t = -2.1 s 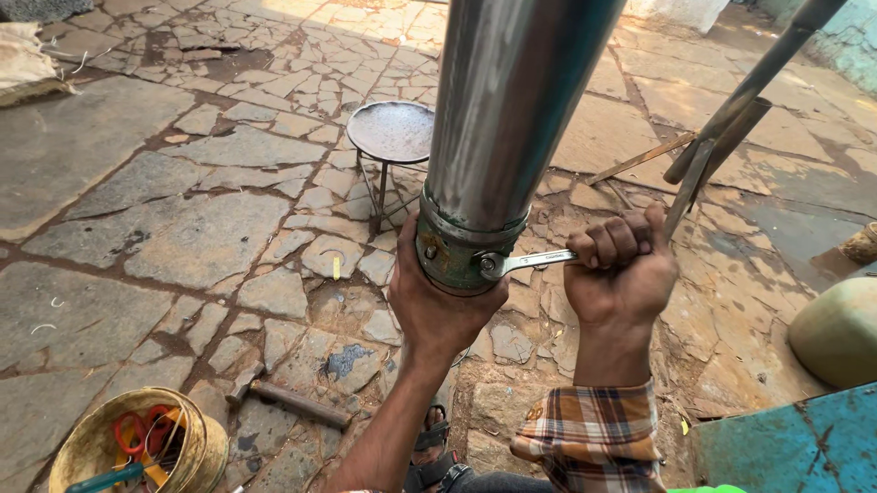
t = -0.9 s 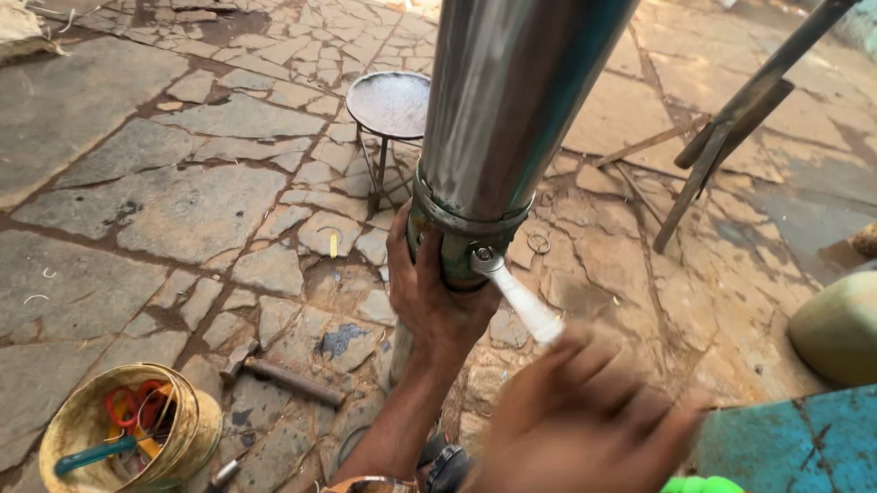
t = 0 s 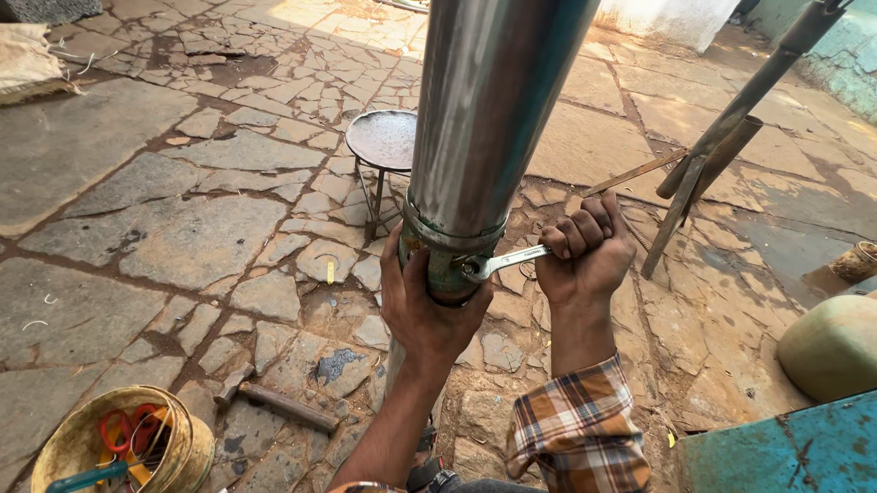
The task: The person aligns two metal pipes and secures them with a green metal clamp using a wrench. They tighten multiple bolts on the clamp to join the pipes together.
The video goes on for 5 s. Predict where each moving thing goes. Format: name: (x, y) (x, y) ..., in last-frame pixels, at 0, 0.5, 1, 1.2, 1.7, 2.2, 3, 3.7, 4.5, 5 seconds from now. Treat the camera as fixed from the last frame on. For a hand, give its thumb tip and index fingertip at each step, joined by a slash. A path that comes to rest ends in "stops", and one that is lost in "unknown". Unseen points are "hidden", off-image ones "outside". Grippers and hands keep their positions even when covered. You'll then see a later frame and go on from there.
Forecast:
silver combination wrench: (521, 256) (521, 265) (552, 283) (523, 306) (464, 331) (515, 297) (501, 321) (463, 410) (491, 286) (459, 286)
right hand: (619, 204)/(613, 242) (609, 227)/(606, 251) (657, 286)/(646, 304) (683, 351)/(622, 367) (419, 456)/(425, 443) (697, 340)/(620, 383) (554, 354)/(536, 373) (479, 455)/(443, 465) (506, 321)/(519, 360) (458, 335)/(472, 321)

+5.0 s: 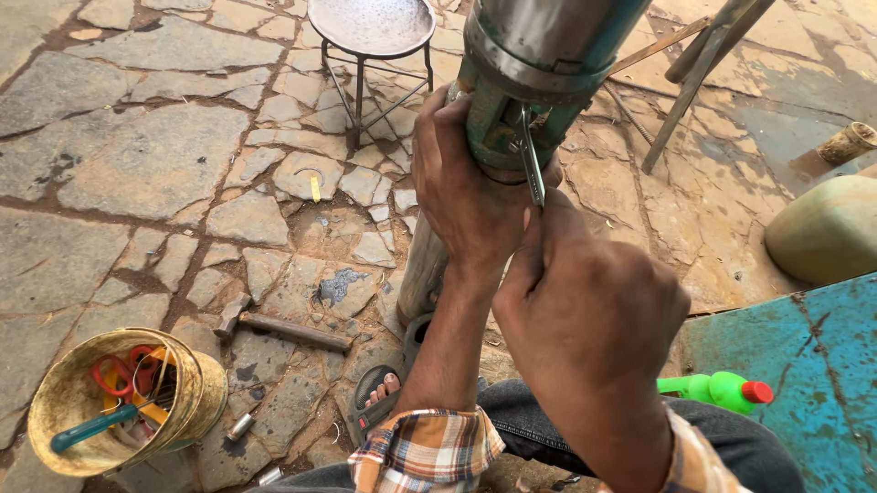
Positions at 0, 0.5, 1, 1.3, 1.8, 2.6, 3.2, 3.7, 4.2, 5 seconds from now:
silver combination wrench: (532, 167) (512, 168) (576, 230) (581, 187) (566, 192) (658, 193) (590, 252) hidden hidden (648, 99)
steel pipe assembly with green clamp: (526, 90) (524, 88) (523, 83) (520, 83) (515, 79) (507, 71) (521, 96) (525, 126) (478, 136) (517, 85)
left hand: (562, 152)/(472, 99) (560, 149)/(469, 100) (552, 157)/(467, 98) (546, 158)/(468, 91) (548, 151)/(463, 95) (538, 151)/(449, 69) (472, 123)/(452, 35) (500, 183)/(450, 76) (500, 205)/(412, 78) (528, 171)/(472, 31)
right hand: (534, 228)/(546, 211) (509, 227)/(527, 194) (617, 269)/(573, 274) (623, 204)/(584, 230) (599, 199)/(559, 229) (666, 199)/(619, 200) (591, 265)/(581, 270) (682, 232)/(675, 245) (612, 343)/(620, 351) (569, 119)/(566, 99)

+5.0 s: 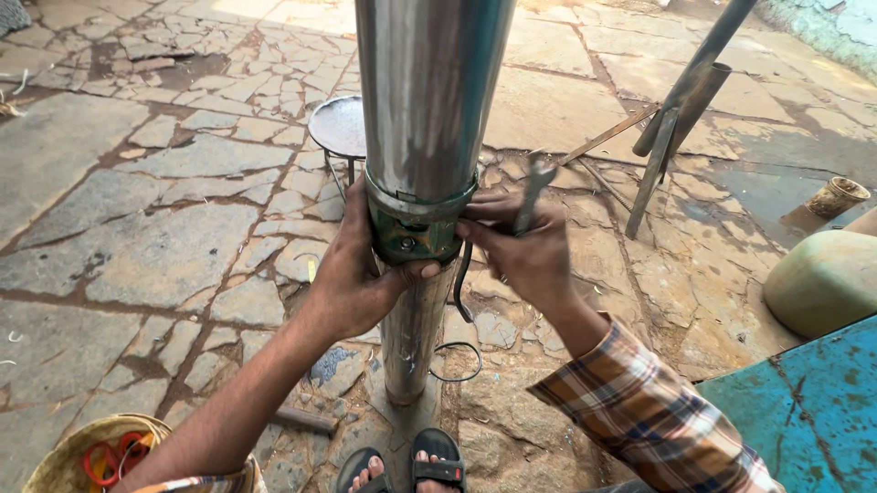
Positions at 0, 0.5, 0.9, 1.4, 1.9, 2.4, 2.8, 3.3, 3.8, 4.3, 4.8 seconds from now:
silver combination wrench: (529, 205) (531, 201) (528, 208) (558, 208) (551, 208) (534, 219) (571, 231) (647, 408) (640, 399) (605, 290) (520, 281)
steel pipe assembly with green clamp: (419, 203) (418, 204) (417, 204) (423, 203) (420, 202) (419, 202) (413, 214) (376, 241) (447, 202) stops
left hand: (435, 268)/(380, 168) (433, 271)/(376, 170) (433, 269)/(378, 168) (433, 267)/(366, 163) (431, 269)/(364, 168) (430, 267)/(370, 169) (414, 277)/(349, 185) (390, 319)/(351, 243) (486, 244)/(384, 188) (497, 243)/(389, 201) (460, 292)/(449, 276)
right hand: (469, 224)/(467, 208) (465, 231)/(462, 213) (463, 228)/(459, 212) (474, 226)/(479, 215) (478, 239)/(482, 218) (475, 251)/(474, 231) (520, 250)/(520, 264) (614, 415)/(632, 430) (613, 390)/(632, 406) (570, 298)/(566, 298) (475, 281)/(467, 275)

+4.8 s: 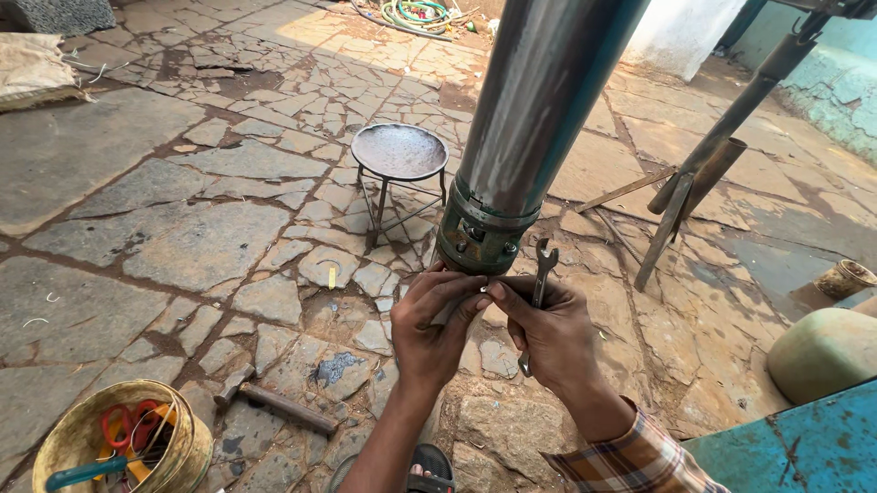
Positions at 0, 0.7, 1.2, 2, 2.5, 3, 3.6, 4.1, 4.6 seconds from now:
silver combination wrench: (537, 299) (567, 308) (571, 314) (572, 309) (564, 316) (544, 366) (384, 304) (465, 347) (488, 341)
small metal nut: (484, 289) hidden hidden (460, 247) stops
left hand: (485, 299)/(478, 284) (449, 255)/(462, 236) (458, 253)/(463, 241) (458, 244)/(441, 180) (453, 247)/(447, 177) (458, 255)/(451, 165) (487, 257)/(452, 183) (487, 271)/(451, 210) (481, 265)/(446, 218)
right hand: (499, 294)/(491, 288) (544, 277)/(526, 281) (550, 283)/(532, 285) (550, 282)/(533, 285) (558, 284)/(546, 279) (530, 310)/(508, 329) (408, 251)/(387, 252) (465, 280)/(444, 287) (475, 276)/(455, 291)

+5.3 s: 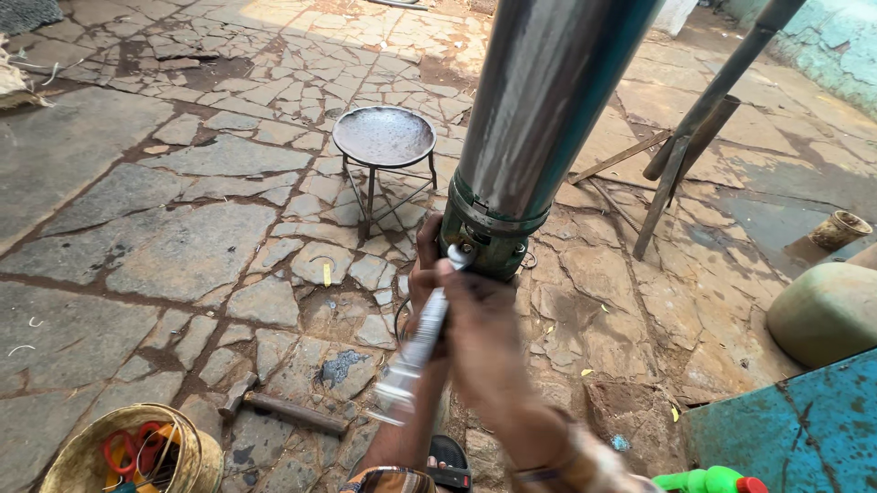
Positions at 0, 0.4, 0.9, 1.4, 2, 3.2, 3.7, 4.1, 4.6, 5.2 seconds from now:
silver combination wrench: (425, 336) (486, 374) (383, 308) (508, 334) (376, 302) (386, 268) (550, 389) (596, 331) (560, 305) (526, 301)
left hand: (490, 257)/(437, 210) (513, 272)/(440, 213) (495, 274)/(433, 219) (488, 250)/(436, 202) (516, 271)/(437, 214) (513, 268)/(435, 208) (521, 269)/(423, 212) (504, 269)/(426, 196) (499, 278)/(439, 215) (518, 259)/(448, 221)
right hand: (440, 266)/(420, 279) (467, 319)/(446, 336) (425, 254)/(380, 263) (481, 286)/(459, 301) (343, 284)/(307, 327) (346, 210)/(306, 249) (558, 403)/(536, 379) (593, 374)/(585, 334) (617, 327)/(583, 318) (713, 378)/(608, 400)

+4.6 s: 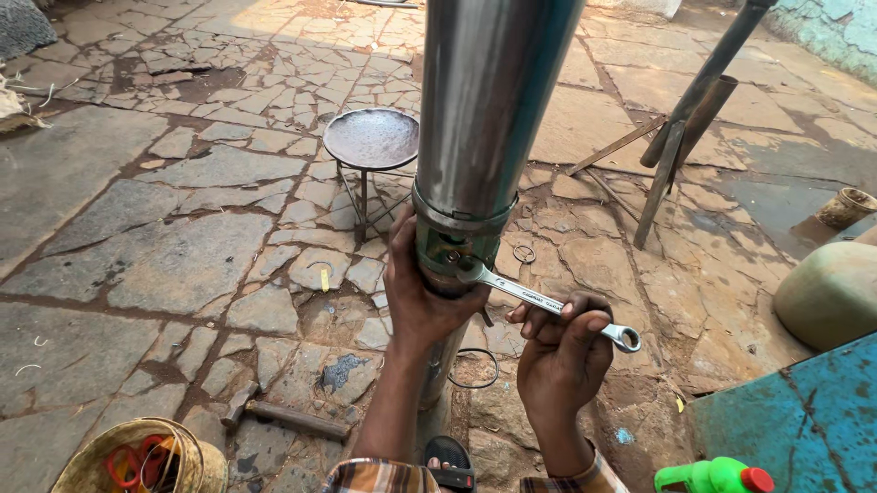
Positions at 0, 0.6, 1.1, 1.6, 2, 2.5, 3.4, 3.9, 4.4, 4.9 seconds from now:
silver combination wrench: (545, 303) (508, 301) (473, 302) (573, 287) (534, 268) (519, 264) (547, 213) (552, 243) (577, 232) (528, 278)
steel pipe assembly with green clamp: (462, 216) (465, 219) (460, 216) (460, 205) (453, 216) (463, 214) (463, 214) (455, 216) (453, 219) (439, 204)
left hand: (483, 278)/(417, 217) (501, 257)/(425, 223) (504, 256)/(409, 217) (470, 278)/(454, 179) (454, 298)/(458, 202) (470, 289)/(483, 238) (462, 265)/(391, 167) (434, 247)/(429, 200) (431, 246)/(432, 206) (405, 201)/(427, 198)
right hand: (603, 323)/(569, 315) (700, 373)/(593, 400) (543, 387)/(498, 411) (796, 339)/(679, 375) (689, 320)/(609, 346) (634, 324)/(565, 345) (584, 186)/(552, 194) (489, 250)/(494, 238) (507, 246)/(501, 232) (449, 270)/(471, 234)

